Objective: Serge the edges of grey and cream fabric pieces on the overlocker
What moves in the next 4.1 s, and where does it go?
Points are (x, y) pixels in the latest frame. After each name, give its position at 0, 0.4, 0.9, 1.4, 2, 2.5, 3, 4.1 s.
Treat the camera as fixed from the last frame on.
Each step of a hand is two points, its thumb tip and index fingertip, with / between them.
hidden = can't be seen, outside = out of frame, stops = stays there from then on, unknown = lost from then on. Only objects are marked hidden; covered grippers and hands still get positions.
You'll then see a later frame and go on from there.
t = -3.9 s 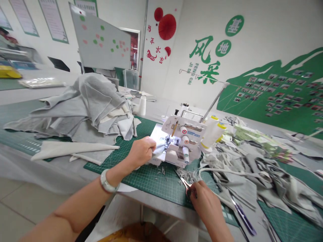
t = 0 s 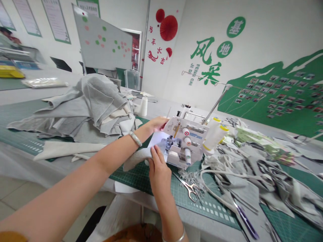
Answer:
small grey fabric piece: (140, 157) (140, 161) (144, 172) (134, 176) (126, 186) (120, 197) (121, 206) (92, 91)
rose-gold scissors: (189, 188) (189, 188) (190, 189) (191, 187) (194, 183) (168, 182) (160, 179) (197, 189)
right hand: (152, 160)/(151, 148) (152, 161)/(148, 149) (197, 193)/(195, 189) (202, 195)/(200, 195) (194, 188)/(197, 185) (168, 191)/(172, 192) (158, 187)/(165, 189) (204, 194)/(201, 187)

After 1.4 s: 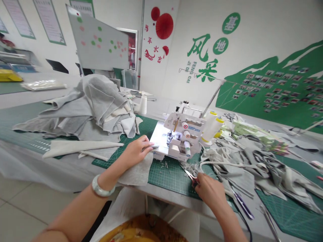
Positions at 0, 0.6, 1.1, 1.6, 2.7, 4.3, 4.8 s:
small grey fabric piece: (139, 168) (133, 178) (129, 188) (130, 195) (91, 90) (86, 98) (86, 98)
rose-gold scissors: (192, 177) (195, 173) (170, 172) (163, 169) (198, 178) (194, 176) (194, 176)
left hand: (152, 148)/(156, 145) (143, 152)/(147, 147) (139, 158)/(142, 159) (140, 162)/(143, 165) (114, 98)/(109, 89) (129, 162)/(130, 156) (128, 161)/(130, 156)
right hand: (202, 183)/(200, 184) (195, 177)/(197, 175) (170, 179)/(175, 181) (161, 175)/(168, 178) (204, 183)/(201, 176) unknown

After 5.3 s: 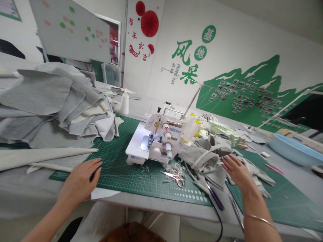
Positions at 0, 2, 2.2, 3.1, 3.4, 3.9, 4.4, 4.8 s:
large grey fabric piece: hidden outside outside outside outside (85, 234) (73, 234) (94, 228)
left hand: (101, 170)/(103, 163) outside/(125, 204) (134, 207)/(134, 156) (64, 190)/(68, 192) (127, 215)/(138, 194) outside/(6, 168) outside/(7, 221) (116, 185)/(127, 180)
right hand: (225, 156)/(225, 156) (212, 121)/(222, 131) (130, 167)/(139, 176) unknown

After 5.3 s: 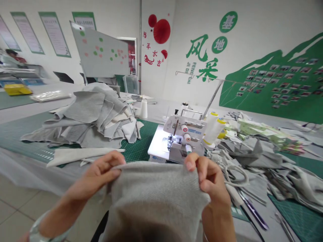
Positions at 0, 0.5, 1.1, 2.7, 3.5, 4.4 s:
large grey fabric piece: (156, 202) (132, 171) (126, 169) (131, 175) (137, 178) (130, 174)
left hand: (122, 173)/(121, 170) (134, 136)/(139, 136) (165, 159)/(169, 150) (163, 164)/(167, 147) unknown
right hand: (202, 187)/(202, 182) (167, 154)/(167, 155) (169, 153)/(167, 150) (163, 159)/(165, 151) stops

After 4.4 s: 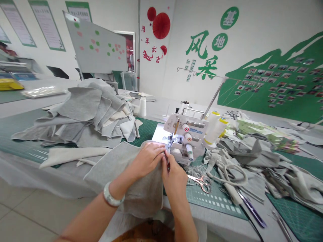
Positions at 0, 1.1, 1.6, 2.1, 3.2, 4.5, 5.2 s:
left hand: (162, 156)/(168, 153) (163, 154)/(169, 150) (163, 153)/(169, 150) (164, 152)/(169, 149) (161, 152)/(165, 148) (161, 144)/(166, 141) (162, 148)/(169, 144)
right hand: (165, 159)/(165, 153) (165, 166)/(164, 156) (166, 166)/(165, 155) (165, 164)/(165, 154) stops

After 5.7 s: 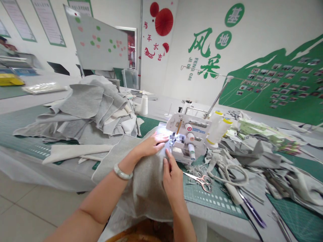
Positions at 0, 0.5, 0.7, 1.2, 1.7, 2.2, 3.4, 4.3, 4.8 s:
large grey fabric piece: (136, 173) (137, 174) (138, 175) (138, 173) (139, 173) (139, 171) (140, 167) (136, 161) (138, 161)
left hand: (164, 144)/(171, 140) (164, 149)/(167, 145) (163, 146)/(167, 142) (162, 143)/(168, 138) (165, 147)/(171, 145) (164, 144)/(170, 141) (162, 146)/(169, 142) (163, 150)/(170, 148) (162, 147)/(168, 145)

